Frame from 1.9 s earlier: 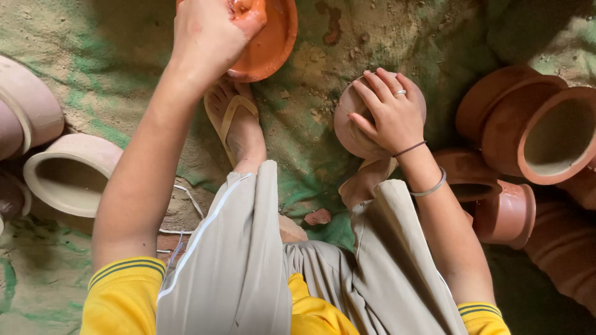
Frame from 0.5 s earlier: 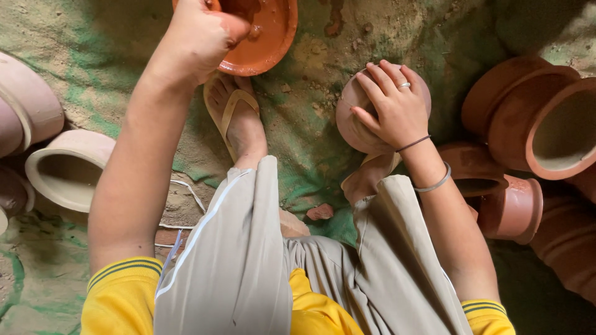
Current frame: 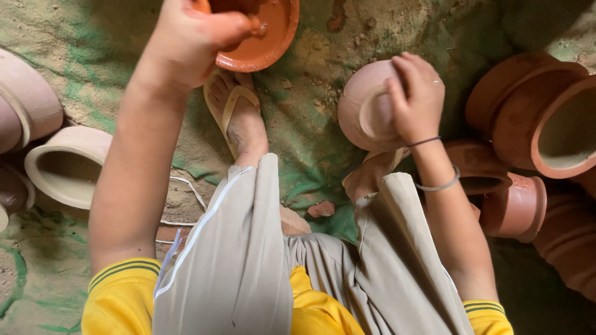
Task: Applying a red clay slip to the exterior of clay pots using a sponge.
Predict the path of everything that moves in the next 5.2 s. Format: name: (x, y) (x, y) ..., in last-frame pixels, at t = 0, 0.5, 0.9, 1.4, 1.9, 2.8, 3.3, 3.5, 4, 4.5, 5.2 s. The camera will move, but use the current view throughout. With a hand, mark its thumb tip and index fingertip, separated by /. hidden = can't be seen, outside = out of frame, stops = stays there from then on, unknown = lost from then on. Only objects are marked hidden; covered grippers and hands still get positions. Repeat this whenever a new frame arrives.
slip-soaked red sponge: (233, 9) (224, 32) (236, 41) (251, 19) (387, 72) (372, 34) (397, 132) (341, 30) (337, 19) (382, 127) (377, 82)
small embossed clay pot: (384, 106) (390, 105) (372, 101) (438, 107) (413, 108) (422, 109) (423, 85) (419, 97) (409, 92) (401, 76) (403, 95)
left hand: (253, 23)/(254, 14) (243, 16)/(231, 28) (244, 1)/(249, 23) outside (388, 124)/(413, 77) (355, 56)/(384, 15) (386, 128)/(429, 105) (323, 60)/(356, 20) (303, 54)/outside (363, 134)/(392, 117) (352, 120)/(400, 103)
right hand: (391, 78)/(397, 61) (442, 85)/(425, 86) (423, 80)/(391, 79) (534, 107)/(444, 112) (522, 144)/(431, 109) (523, 160)/(441, 123) (554, 113)/(441, 83) (551, 155)/(456, 119) (521, 164)/(503, 110) (532, 99)/(406, 101) (544, 120)/(425, 81)

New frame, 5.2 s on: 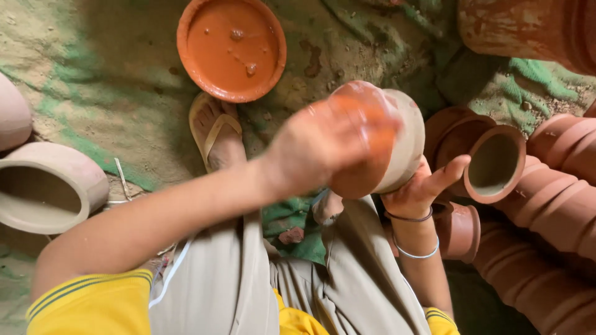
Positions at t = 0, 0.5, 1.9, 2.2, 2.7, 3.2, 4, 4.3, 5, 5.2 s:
slip-soaked red sponge: (374, 126) (375, 134) (366, 108) (390, 147) (436, 165) (411, 185) (386, 167) (387, 152) (367, 172) (338, 87)
small embossed clay pot: (374, 140) (379, 130) (386, 147) (391, 157) (395, 150) (402, 147) (416, 151) (416, 147) (339, 127) (330, 144)
left hand: (355, 151)/(390, 140) (352, 151)/(384, 134) (346, 125)/(374, 101) (372, 162)/(398, 151) (412, 169)/(436, 162) (389, 190)/(415, 186) (362, 181)/(398, 162) (361, 172)/(397, 149) (353, 180)/(370, 174) (337, 101)/(351, 90)
right hand: (472, 162)/(390, 130) (462, 147)/(388, 136) (475, 179)/(412, 143) (484, 187)/(433, 144) (472, 194)/(432, 157) (473, 197)/(447, 165) (477, 195)/(474, 174) (474, 193)/(480, 177) (414, 152)/(332, 137) (419, 181)/(342, 173)

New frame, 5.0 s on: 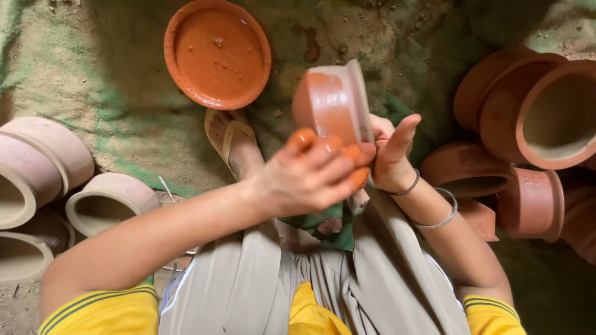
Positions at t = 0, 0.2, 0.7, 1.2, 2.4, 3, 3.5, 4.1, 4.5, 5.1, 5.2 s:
slip-soaked red sponge: (359, 160) (304, 71) (355, 153) (350, 154) (346, 132) (316, 93) (299, 69) (353, 147) (304, 75) (280, 59) (290, 60)
small embossed clay pot: (332, 110) (325, 132) (334, 110) (339, 114) (343, 111) (343, 114) (324, 138) (330, 113) (327, 129) (333, 132) (336, 130)
left hand: (347, 171)/(361, 163) (308, 87)/(320, 70) (350, 168)/(352, 159) (339, 170)/(347, 158) (332, 147)/(352, 132) (317, 108)/(316, 93) (299, 76)/(305, 68) (349, 161)/(348, 155) (313, 99)/(311, 82) (274, 62)/(284, 60) (288, 74)/(295, 62)
right hand: (424, 121)/(335, 120) (432, 158)/(352, 158) (427, 96)/(335, 113) (427, 96)/(342, 115) (427, 105)/(345, 120) (423, 115)/(357, 133) (438, 162)/(345, 156) (420, 89)/(337, 119) (421, 108)/(344, 136) (492, 167)/(404, 178) (478, 115)/(383, 169)

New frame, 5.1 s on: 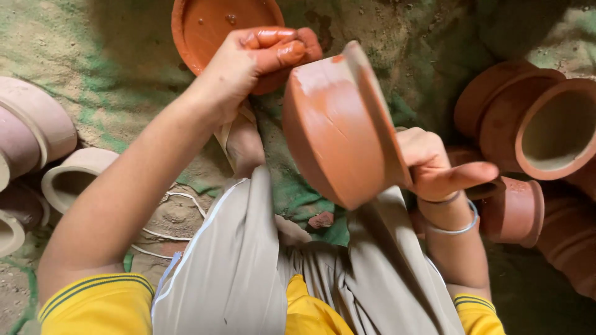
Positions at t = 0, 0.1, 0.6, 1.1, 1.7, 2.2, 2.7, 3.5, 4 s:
slip-soaked red sponge: (305, 47) (320, 48) (327, 60) (380, 163) (335, 70) (380, 141) (379, 155) (373, 115) (354, 66)
small embossed clay pot: (345, 128) (350, 127) (339, 120) (345, 105) (339, 135) (373, 78) (357, 99) (357, 114) (354, 115)
left hand: (300, 48)/(309, 48) (317, 62)/(324, 52) (334, 78)/(333, 65) (359, 172)/(371, 164) (341, 75)/(349, 66) (364, 147)/(364, 133) (366, 158)/(375, 152) (369, 127)/(376, 115) (362, 82)/(364, 64)
right hand: (499, 177)/(409, 181) (492, 126)/(392, 170) (447, 129)/(354, 139) (473, 104)/(348, 114) (482, 139)/(349, 166) (493, 95)/(372, 80) (474, 89)/(366, 111) (472, 88)/(361, 117) (467, 111)/(364, 120)

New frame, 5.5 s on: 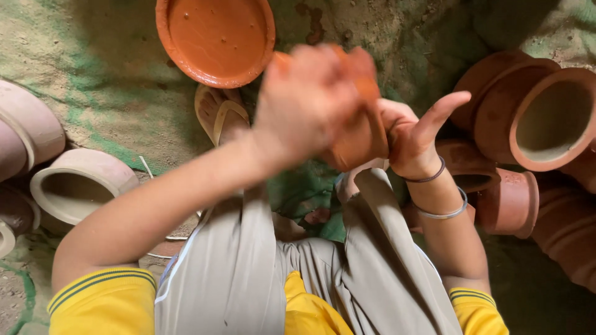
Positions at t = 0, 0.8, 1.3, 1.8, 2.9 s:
slip-soaked red sponge: (359, 79) (390, 73) (324, 105) (394, 57) (307, 127)
small embossed clay pot: (352, 121) (379, 92) stops
left hand: (354, 101)/(368, 91) (384, 77)/(386, 68) (312, 119)/(325, 111) (387, 59)/(394, 46) (294, 133)/(308, 123)
right hand: (463, 98)/(363, 125) (367, 135)/(380, 114) (379, 127)/(392, 111) (402, 124)/(422, 105) (412, 114)/(425, 99)

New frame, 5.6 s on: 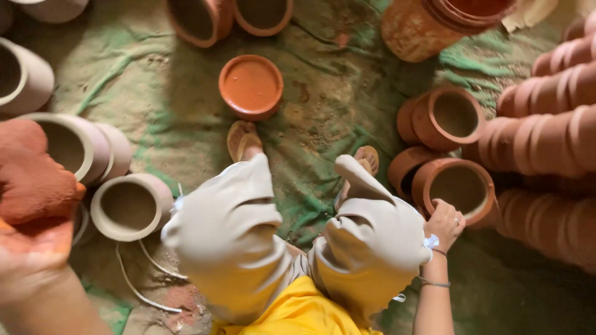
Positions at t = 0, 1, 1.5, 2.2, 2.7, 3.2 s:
slip-soaked red sponge: (33, 177) (161, 217) (164, 206) (294, 132) (288, 51) (239, 63)
small embossed clay pot: (454, 192) (468, 183) stops
small pale clay pot: (130, 207) (119, 204) (177, 194) (301, 107) (323, 132) (333, 109)
left hand: (28, 215)/(14, 202) (169, 223)/(167, 210) (164, 209)/(164, 199) (279, 131)/(290, 121) (281, 58)/(290, 56) (237, 70)/(240, 57)
right hand: (424, 210)/(435, 203) (430, 211)/(425, 199) (451, 204)/(488, 192) (341, 115)/(329, 114) (338, 111)/(332, 127) (318, 114)/(333, 120)

